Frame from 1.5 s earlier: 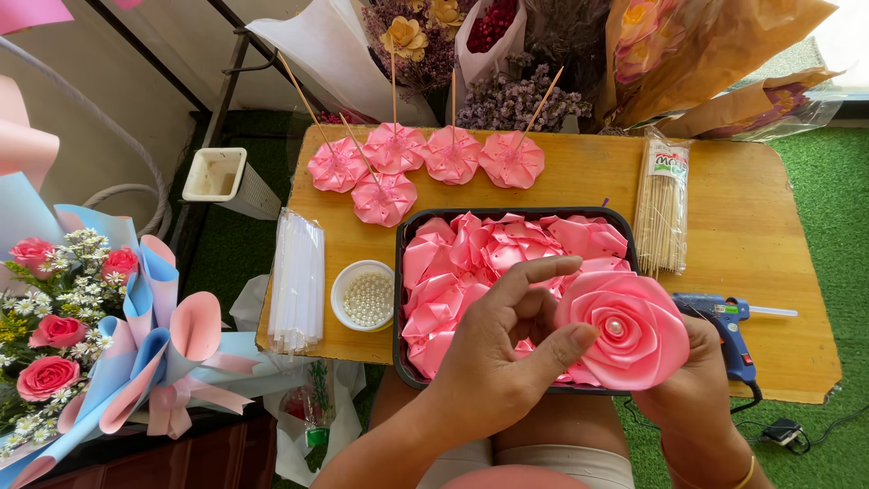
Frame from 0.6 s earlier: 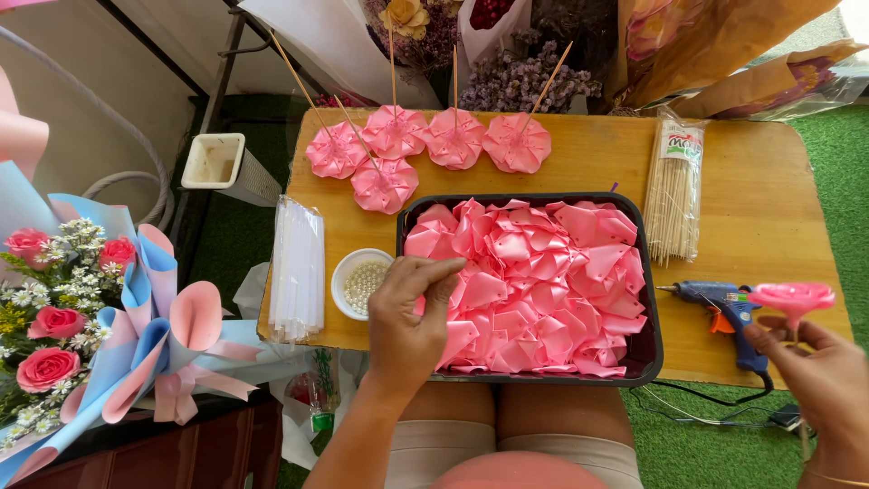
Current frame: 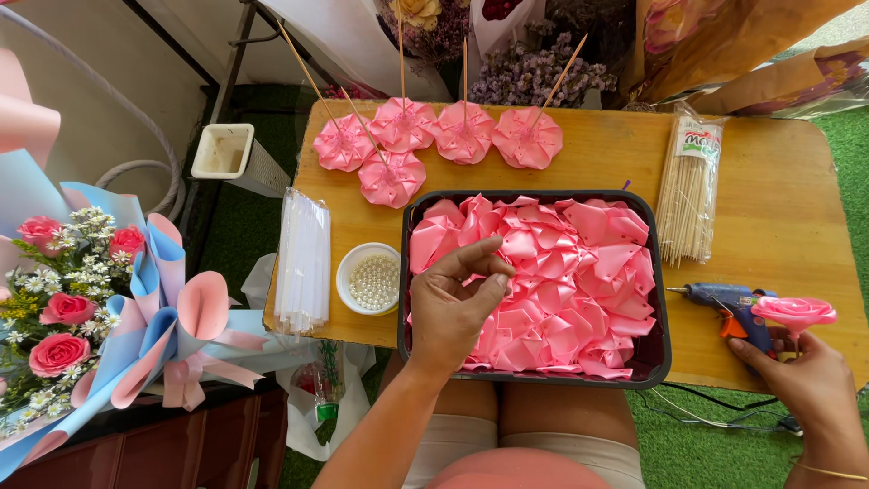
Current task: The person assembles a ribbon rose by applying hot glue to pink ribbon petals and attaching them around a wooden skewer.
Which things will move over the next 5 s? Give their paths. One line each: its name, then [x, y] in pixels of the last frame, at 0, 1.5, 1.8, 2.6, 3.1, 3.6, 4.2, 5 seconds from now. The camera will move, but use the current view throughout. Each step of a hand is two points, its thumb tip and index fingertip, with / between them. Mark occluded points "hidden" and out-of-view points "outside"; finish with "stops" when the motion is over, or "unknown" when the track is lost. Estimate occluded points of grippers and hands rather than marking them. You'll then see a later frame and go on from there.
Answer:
pink ribbon rose with pearl center on a skewer: [794, 312] [841, 307] [841, 307] [834, 308] [825, 313] [755, 348] [689, 368] [710, 334]
blue hot glue gun: [737, 307] [791, 290] [794, 288] [786, 288] [776, 283] [682, 305] [630, 317] [662, 279]
pink ribbon petal: hidden hidden hidden hidden [457, 331] [491, 299] [528, 300] [538, 321]
left hand: [506, 277]/[502, 243] [454, 271]/[448, 245] [467, 272]/[460, 247] [466, 278]/[453, 245] [463, 335]/[443, 304] [487, 297]/[478, 276] [520, 314]/[530, 287] [529, 330]/[543, 312]
right hand: [734, 343]/[761, 348] [779, 328]/[787, 320] [780, 328]/[791, 314] [770, 323]/[786, 306] [747, 326]/[777, 306] [681, 349]/[728, 315] [650, 358]/[685, 331] [672, 328]/[725, 313]

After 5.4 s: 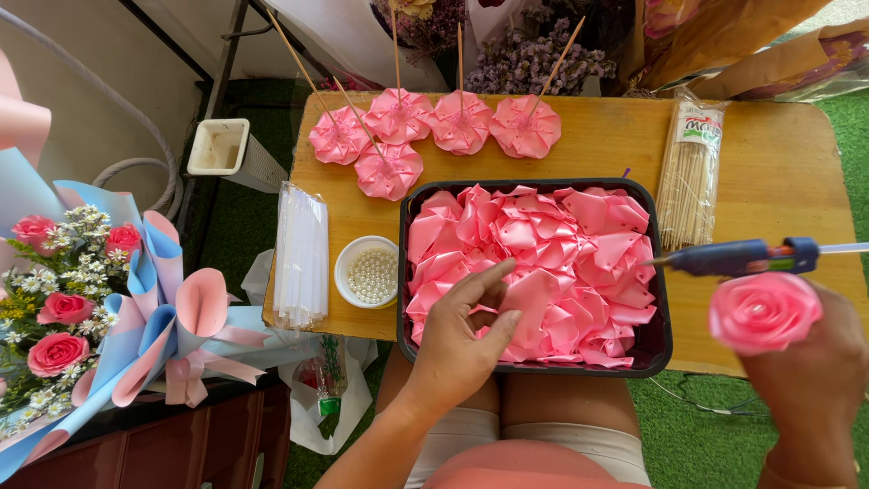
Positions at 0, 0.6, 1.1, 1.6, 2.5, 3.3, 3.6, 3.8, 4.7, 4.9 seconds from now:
pink ribbon rose with pearl center on a skewer: [763, 314] [741, 283] [748, 305] [684, 335] [648, 351] [636, 354] [641, 353] [637, 350] [590, 330] [561, 300]
blue hot glue gun: [740, 258] [717, 281] [723, 286] [733, 296] stops
pink ribbon petal: [525, 307] [540, 304] [578, 295] [580, 309] [575, 323] [581, 341] hidden hidden hidden hidden
left hand: [515, 315]/[515, 261] [532, 309]/[540, 285] [563, 306]/[571, 260] [561, 327]/[579, 279] [567, 362]/[593, 298] [580, 386]/[583, 261] [580, 406]/[588, 264] [595, 383]/[577, 257] [560, 347]/[538, 251] [503, 303]/[503, 246]
right hand: [724, 306]/[780, 296] [715, 312]/[753, 297] [761, 321]/[749, 288] [686, 301]/[653, 286] [648, 319]/[634, 294] [637, 334]/[642, 302] [633, 341]/[644, 306] [631, 349]/[647, 312] [626, 315]/[619, 327] [619, 297]/[590, 289]

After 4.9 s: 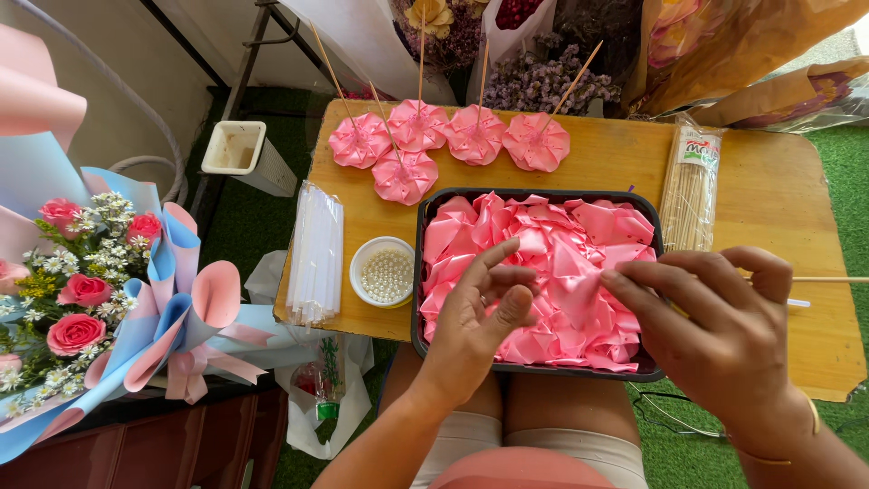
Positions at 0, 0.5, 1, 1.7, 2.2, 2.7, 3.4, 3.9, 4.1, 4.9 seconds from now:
pink ribbon rose with pearl center on a skewer: [577, 292] [549, 279] [531, 269] [541, 283] [531, 269] [528, 256] [543, 263] [533, 256] [538, 262] [548, 265]
blue hot glue gun: [732, 298] [732, 298] [732, 298] [732, 298] [724, 302] [752, 292] [716, 294] [741, 295] [729, 295] [755, 297]
pink ribbon petal: hidden hidden hidden [583, 346] [572, 301] [572, 285] [587, 289] [578, 283] [584, 289] [592, 300]
left hand: [524, 293]/[520, 245] [539, 288]/[533, 251] [523, 284]/[520, 240] [549, 310]/[538, 257] [559, 294]/[526, 239] [558, 275]/[520, 227] [575, 285]/[537, 232] [564, 276]/[524, 228] [570, 281]/[532, 232] [576, 289]/[539, 238]
right hand: [633, 289]/[604, 283] [628, 298]/[640, 274] [632, 284]/[627, 232] [617, 327]/[614, 343] [714, 334]/[751, 336] [698, 331]/[743, 320] [693, 316]/[732, 277] [712, 324]/[743, 332] [697, 325]/[733, 333] [716, 322]/[749, 323]

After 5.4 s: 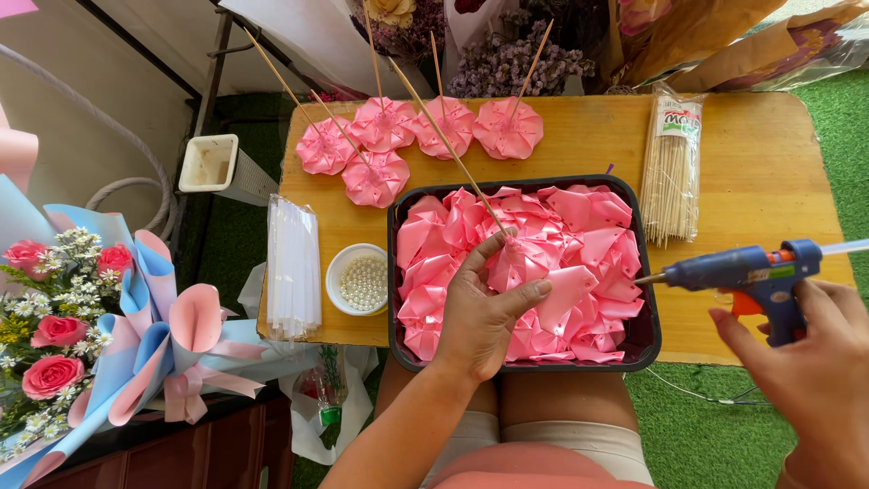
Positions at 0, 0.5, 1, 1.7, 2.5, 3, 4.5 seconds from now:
pink ribbon rose with pearl center on a skewer: [523, 264] [548, 267] [552, 266] [540, 279] [546, 289] [546, 289] [550, 299]
blue hot glue gun: [756, 274] [735, 285] [744, 289] stops
pink ribbon petal: [563, 295] [572, 299] [590, 293] [633, 282] [577, 281] [576, 282] hidden
left hand: [543, 286]/[509, 234] [546, 289]/[528, 252] [571, 289]/[538, 244] [535, 295]/[518, 238] [546, 304]/[543, 253] stops
right hand: [720, 312]/[764, 302] [704, 309]/[752, 306] [579, 320]/[584, 314] [636, 312]/[637, 310] [591, 320]/[578, 306] [583, 322]/[586, 320] [560, 337]/[577, 255]

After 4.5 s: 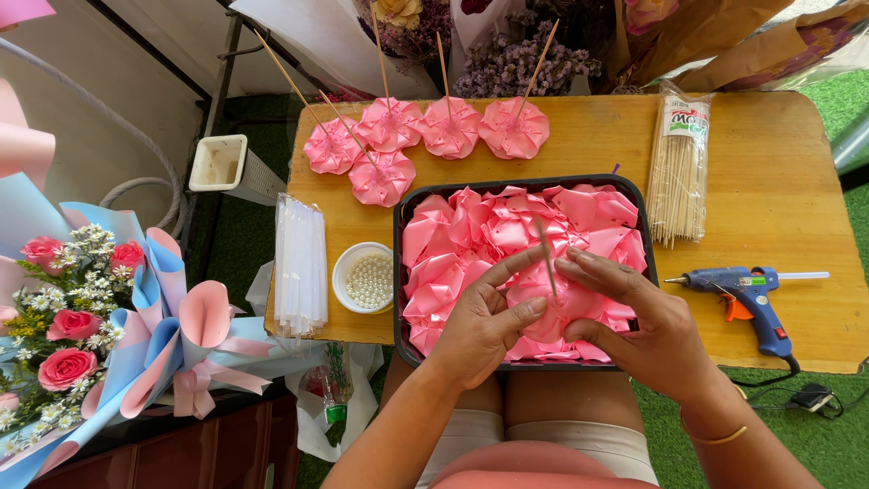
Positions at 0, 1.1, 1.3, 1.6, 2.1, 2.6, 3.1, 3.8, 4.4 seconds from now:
pink ribbon rose with pearl center on a skewer: [553, 299] [545, 295] [522, 279] [470, 267] [517, 256] [551, 250] [520, 233] [531, 235] [535, 242]
blue hot glue gun: [743, 289] [743, 289] [743, 289] [743, 289] [743, 289] [743, 289] [739, 287] [722, 290] [715, 285]
pink ribbon petal: hidden hidden hidden hidden hidden [593, 303] [567, 277] [577, 283] [578, 290]
left hand: [545, 304]/[546, 249] [539, 295]/[547, 253] [509, 290]/[510, 248] [475, 282]/[458, 236] [542, 296]/[501, 222] [576, 295]/[533, 220] [548, 267]/[508, 209] [560, 274]/[520, 209] [561, 280]/[524, 215]
right hand: [563, 337]/[580, 255] [555, 302]/[546, 282] [641, 243]/[623, 238] [620, 279]/[597, 271] [577, 278]/[571, 278] [654, 265]/[635, 261] [732, 317]/[764, 299] [697, 322]/[751, 325] [708, 311]/[741, 317]

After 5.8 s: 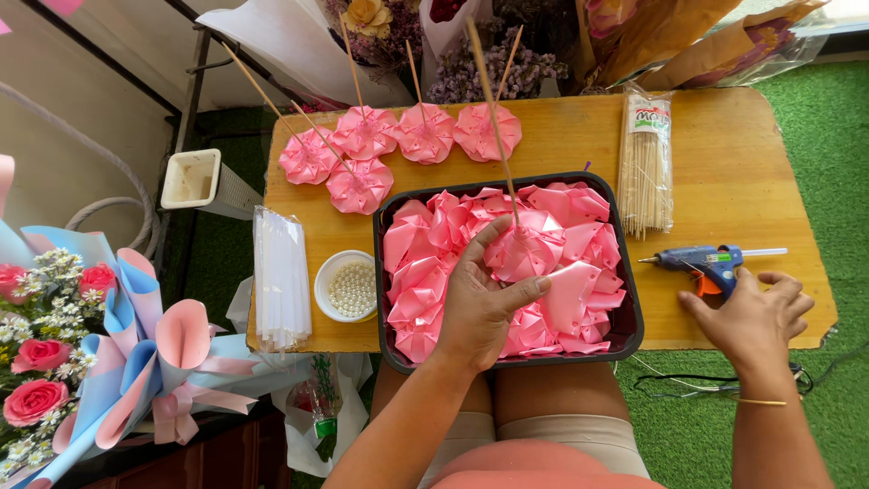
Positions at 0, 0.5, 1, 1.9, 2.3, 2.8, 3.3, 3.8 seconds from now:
pink ribbon rose with pearl center on a skewer: [523, 247] [532, 255] [522, 261] [527, 270] [529, 270] stops
pink ribbon petal: [568, 295] [580, 303] [611, 276] [569, 271] [565, 271] hidden hidden hidden
left hand: [544, 283]/[509, 223] [559, 289]/[520, 230] [515, 268]/[503, 232] [516, 275]/[512, 238] stops
right hand: [681, 293]/[731, 286] [566, 320]/[565, 295] [613, 298]/[612, 299] [576, 292]/[575, 293] [570, 294]/[572, 292] [563, 294]/[565, 295] [561, 300]/[560, 297] [542, 285]/[542, 264]

